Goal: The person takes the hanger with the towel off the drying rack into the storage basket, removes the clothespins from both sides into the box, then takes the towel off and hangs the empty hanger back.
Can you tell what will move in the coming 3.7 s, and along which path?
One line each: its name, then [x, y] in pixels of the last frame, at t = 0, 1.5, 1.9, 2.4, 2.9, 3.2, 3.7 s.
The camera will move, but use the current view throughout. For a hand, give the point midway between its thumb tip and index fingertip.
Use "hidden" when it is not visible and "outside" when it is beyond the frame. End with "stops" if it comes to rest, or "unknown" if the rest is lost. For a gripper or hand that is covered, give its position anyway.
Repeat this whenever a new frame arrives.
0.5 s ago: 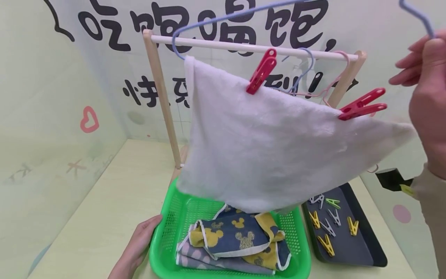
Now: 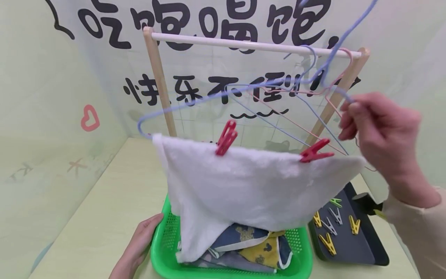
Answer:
blue wire hanger: [322, 84] [244, 168] [247, 167] [243, 169] [239, 172] stops
white towel: [251, 190] [237, 222] [238, 225] [237, 228] stops
red clothespin: [316, 152] [260, 193] [263, 198] [264, 205] [261, 207] stops
red clothespin: [226, 138] [209, 185] [209, 193] [208, 205] [205, 209] stops
left hand: [160, 213] [157, 187] [159, 192] [163, 202] stops
right hand: [332, 113] [264, 181] [266, 180] [260, 181] [256, 183] [252, 193] [251, 198]

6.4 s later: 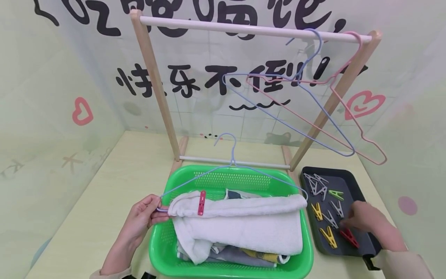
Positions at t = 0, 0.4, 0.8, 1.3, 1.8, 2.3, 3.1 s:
red clothespin: [201, 203] [201, 203] [201, 204] [202, 203] [201, 206] [201, 206] [214, 195]

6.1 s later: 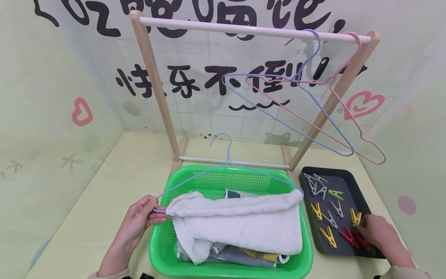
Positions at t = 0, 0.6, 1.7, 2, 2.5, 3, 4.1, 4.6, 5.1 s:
blue wire hanger: hidden [229, 165] [226, 157] [231, 158] [221, 150] [224, 158] [217, 155] [208, 152] [219, 152]
white towel: hidden [235, 224] [230, 221] [224, 223] [227, 217] [232, 219] [231, 218] [235, 215] [235, 216]

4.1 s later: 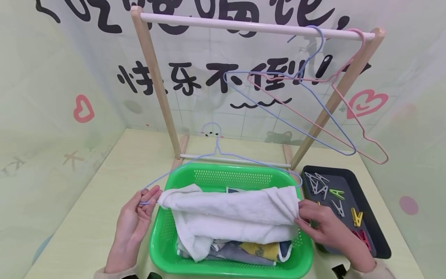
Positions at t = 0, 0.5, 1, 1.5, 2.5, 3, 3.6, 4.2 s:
blue wire hanger: [218, 153] [209, 150] [220, 150] [222, 151] [202, 143] [209, 146] [213, 146] [210, 145]
white towel: [231, 216] [236, 213] [235, 215] [237, 210] hidden hidden [257, 207] [250, 208]
right hand: [291, 223] [304, 217] [288, 202] [278, 182] unknown

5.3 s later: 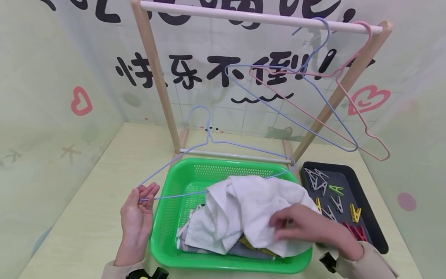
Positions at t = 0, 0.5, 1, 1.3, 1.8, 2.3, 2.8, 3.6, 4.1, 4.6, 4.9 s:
blue wire hanger: [209, 142] [213, 142] [215, 147] [207, 139] [201, 138] [207, 141] [211, 145] [220, 151] [224, 148] [231, 113] [250, 66]
left hand: [133, 186] [136, 185] [138, 186] [135, 186] [133, 186] [134, 186] [137, 186] [143, 186] [148, 185] [147, 185] [153, 189]
right hand: [264, 229] [259, 204] [254, 224] [254, 241] [259, 241] [258, 235] [287, 181] [287, 176] [292, 171] [322, 154] [340, 128]

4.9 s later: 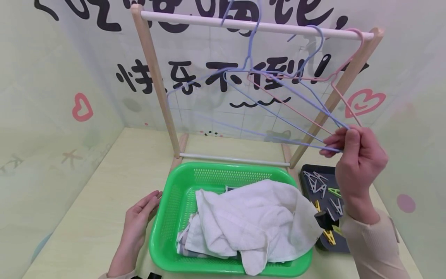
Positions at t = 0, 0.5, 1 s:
blue wire hanger: [247, 71] [250, 58] [244, 75]
left hand: [153, 193] [159, 200] [160, 201]
right hand: [335, 130] [327, 114] [315, 123]

